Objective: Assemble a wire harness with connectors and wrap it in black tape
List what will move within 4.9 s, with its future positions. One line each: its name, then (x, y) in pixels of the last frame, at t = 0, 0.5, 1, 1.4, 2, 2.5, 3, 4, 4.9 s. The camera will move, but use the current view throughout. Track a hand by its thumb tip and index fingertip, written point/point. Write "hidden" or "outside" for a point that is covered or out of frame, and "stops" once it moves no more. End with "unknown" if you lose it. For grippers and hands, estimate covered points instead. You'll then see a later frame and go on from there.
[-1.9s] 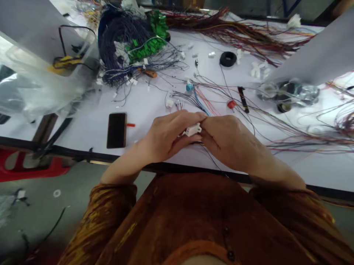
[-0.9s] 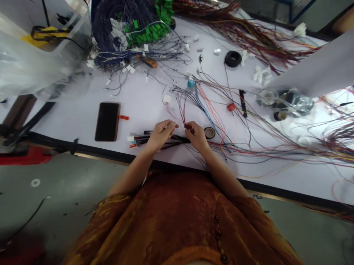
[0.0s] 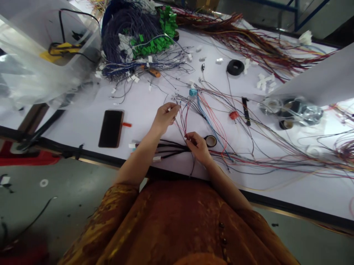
small white connector: hidden hidden hidden (155, 129) (154, 129) (150, 131) (152, 132) (156, 133) (164, 142)
multicolored wire harness: (199, 151) (203, 150) (206, 152) (197, 155) (179, 151) (175, 151) (175, 151) (183, 150) (208, 158)
left hand: (178, 106)/(176, 108) (187, 116)/(185, 118) (177, 119)/(171, 125) (164, 126)/(161, 133) (152, 124)/(156, 126) (147, 127)/(151, 129) (150, 130)/(153, 132) (157, 134)/(158, 133) (161, 139)/(160, 141)
right hand: (186, 141)/(186, 139) (186, 141)/(184, 139) (189, 136)/(185, 138) (196, 130)/(198, 134) (161, 128)/(162, 131) (159, 131)/(162, 134) (160, 133)/(162, 137) (168, 134)/(166, 130) (206, 130)/(204, 132)

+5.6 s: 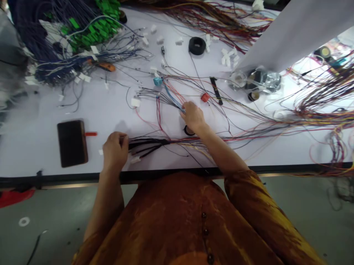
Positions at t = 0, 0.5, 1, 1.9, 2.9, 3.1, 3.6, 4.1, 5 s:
left hand: (128, 138)/(126, 138) (132, 133)/(139, 127) (163, 105)/(162, 95) (152, 99)/(153, 111) (162, 107)/(161, 114) (165, 103)/(167, 108) (160, 84)/(156, 85) (163, 105)/(165, 107) (166, 110)/(167, 112)
right hand: (183, 113)/(181, 111) (182, 107)/(180, 107) (184, 105)/(182, 105) (178, 113)/(177, 113) (186, 106)/(186, 107) (184, 107)/(185, 107) (179, 114)/(178, 115) (178, 114)/(176, 114) (175, 116)/(175, 109)

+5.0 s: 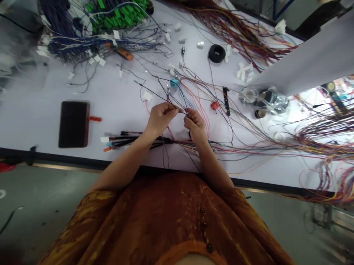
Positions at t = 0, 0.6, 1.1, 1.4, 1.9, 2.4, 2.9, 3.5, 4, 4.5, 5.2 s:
small white connector: hidden hidden hidden (133, 116) (134, 114) (135, 116) (135, 117) (136, 120) (139, 122) (130, 124) (126, 126)
multicolored wire harness: (183, 143) (182, 142) (178, 144) (177, 144) (174, 141) (173, 142) (173, 142) (171, 141) (173, 141) (175, 142) (178, 144)
left hand: (178, 111)/(178, 112) (172, 108)/(169, 116) (141, 106)/(142, 114) (133, 107)/(137, 108) (133, 109)/(134, 111) (134, 110)/(135, 114) (132, 112)/(136, 116) (134, 113)/(138, 119) (136, 118)/(139, 121) (130, 123)/(129, 123) (135, 122)/(134, 126)
right hand: (185, 118)/(185, 110) (195, 108)/(193, 116) (180, 112)/(185, 105) (142, 106)/(142, 106) (143, 113)/(145, 117) (142, 116)/(146, 121) (144, 118)/(150, 125) (144, 119)/(152, 125) (143, 122)/(149, 128) (142, 125)/(145, 131) (148, 127)/(148, 130)

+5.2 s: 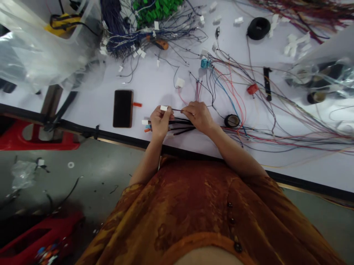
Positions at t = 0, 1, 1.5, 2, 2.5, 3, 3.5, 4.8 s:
small white connector: (164, 108) (175, 106) (176, 107) (167, 102) (168, 98) (170, 102) (169, 100) hidden
black tape roll with tan core: (232, 121) (198, 101) (191, 102) (190, 97) (177, 106) (197, 99) (197, 103) (198, 109)
left hand: (172, 105)/(170, 109) (181, 106)/(180, 110) (178, 107)/(181, 110) (176, 102)/(175, 106) (177, 97)/(175, 102) (177, 100)/(175, 103) (178, 100)/(176, 102) (182, 93)/(181, 98)
right hand: (182, 110)/(181, 114) (200, 94)/(195, 93) (191, 97)/(188, 96) (189, 85)/(190, 90) (179, 120)/(175, 114) (196, 99)/(194, 94) (196, 94)/(196, 95) (197, 112)/(195, 105)

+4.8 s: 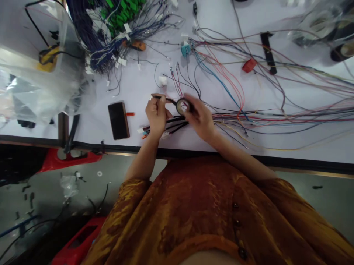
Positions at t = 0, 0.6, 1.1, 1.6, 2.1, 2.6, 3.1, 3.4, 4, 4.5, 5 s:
small white connector: hidden hidden (147, 88) (147, 91) (145, 80) (180, 114) (191, 132) (193, 134) (152, 81) (150, 104) (149, 99)
black tape roll with tan core: (184, 107) (191, 99) (182, 104) (195, 98) (195, 104) (186, 98) (181, 95) (183, 91) (198, 91) (199, 111) (208, 106)
multicolored wire harness: (206, 119) (208, 119) (208, 117) (209, 116) (210, 116) (210, 114) (208, 114) (208, 114) (212, 109) (211, 122) (210, 120)
left hand: (164, 94)/(166, 99) (172, 101)/(173, 101) (182, 94)/(183, 100) (181, 100)/(181, 100) (183, 91)/(181, 99) (193, 105)/(195, 105) (186, 109)/(191, 108) (190, 108)/(193, 109) (190, 94)/(188, 94) (191, 109)/(187, 110) (187, 106)/(184, 107)
right hand: (184, 111)/(181, 103) (192, 95)/(194, 92) (189, 114)/(185, 109) (194, 95)/(196, 92) (192, 106)/(193, 93) (198, 101)/(193, 97) unknown

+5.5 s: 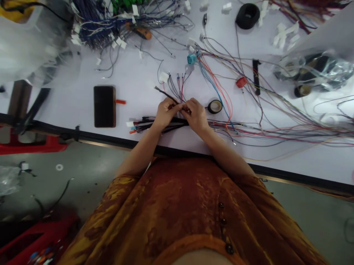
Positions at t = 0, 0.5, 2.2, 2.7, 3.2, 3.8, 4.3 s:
small white connector: (152, 85) (210, 62) (149, 95) (149, 95) (149, 95) hidden hidden
larger square white connector: (164, 77) (164, 77) (198, 113) (208, 110) (189, 101) (153, 76) (150, 75)
left hand: (183, 105)/(179, 109) (174, 92)/(172, 93) (183, 110)/(185, 123) (177, 104)/(176, 106) (191, 111)/(191, 102) (145, 69)/(159, 75) (138, 47)/(152, 74)
right hand: (180, 110)/(181, 112) (190, 103)/(191, 106) (201, 89)/(185, 101) (212, 88)/(201, 92) (201, 88)/(185, 86) (226, 106)/(213, 98) (178, 165)/(162, 166)

